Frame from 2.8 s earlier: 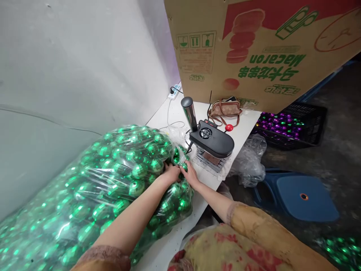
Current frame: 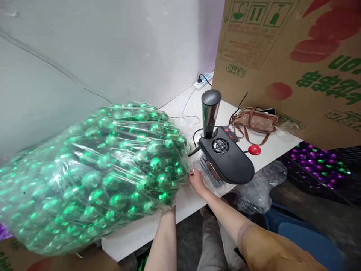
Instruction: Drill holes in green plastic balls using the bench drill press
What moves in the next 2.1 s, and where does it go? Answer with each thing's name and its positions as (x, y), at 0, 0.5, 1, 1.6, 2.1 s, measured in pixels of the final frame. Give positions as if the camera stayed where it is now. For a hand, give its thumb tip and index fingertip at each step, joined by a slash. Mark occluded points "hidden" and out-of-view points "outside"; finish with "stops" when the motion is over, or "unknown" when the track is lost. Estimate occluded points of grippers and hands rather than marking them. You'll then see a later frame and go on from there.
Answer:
right hand: (185, 171)/(186, 174) (191, 167)/(191, 168) (191, 169)/(188, 160) (194, 181)/(191, 176) (194, 184)/(188, 181)

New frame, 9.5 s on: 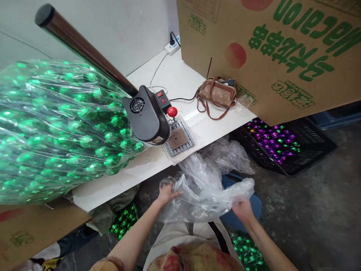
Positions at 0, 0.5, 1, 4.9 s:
empty clear plastic bag: (203, 192) (164, 198) (145, 204) (200, 163)
blue plastic stool: (243, 203) (237, 211) (230, 221) (230, 221)
left hand: (185, 187)/(181, 185) (139, 215)/(141, 219) (151, 208)/(161, 203) (173, 158)/(167, 163)

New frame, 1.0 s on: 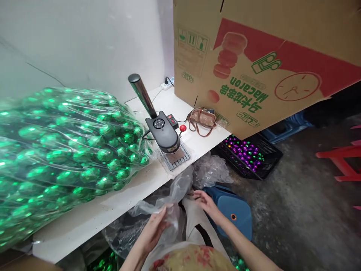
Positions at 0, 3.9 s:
empty clear plastic bag: (155, 215) (197, 173)
left hand: (168, 209)/(174, 207) (175, 170)/(169, 176)
right hand: (194, 205)/(193, 194) (216, 161)/(215, 157)

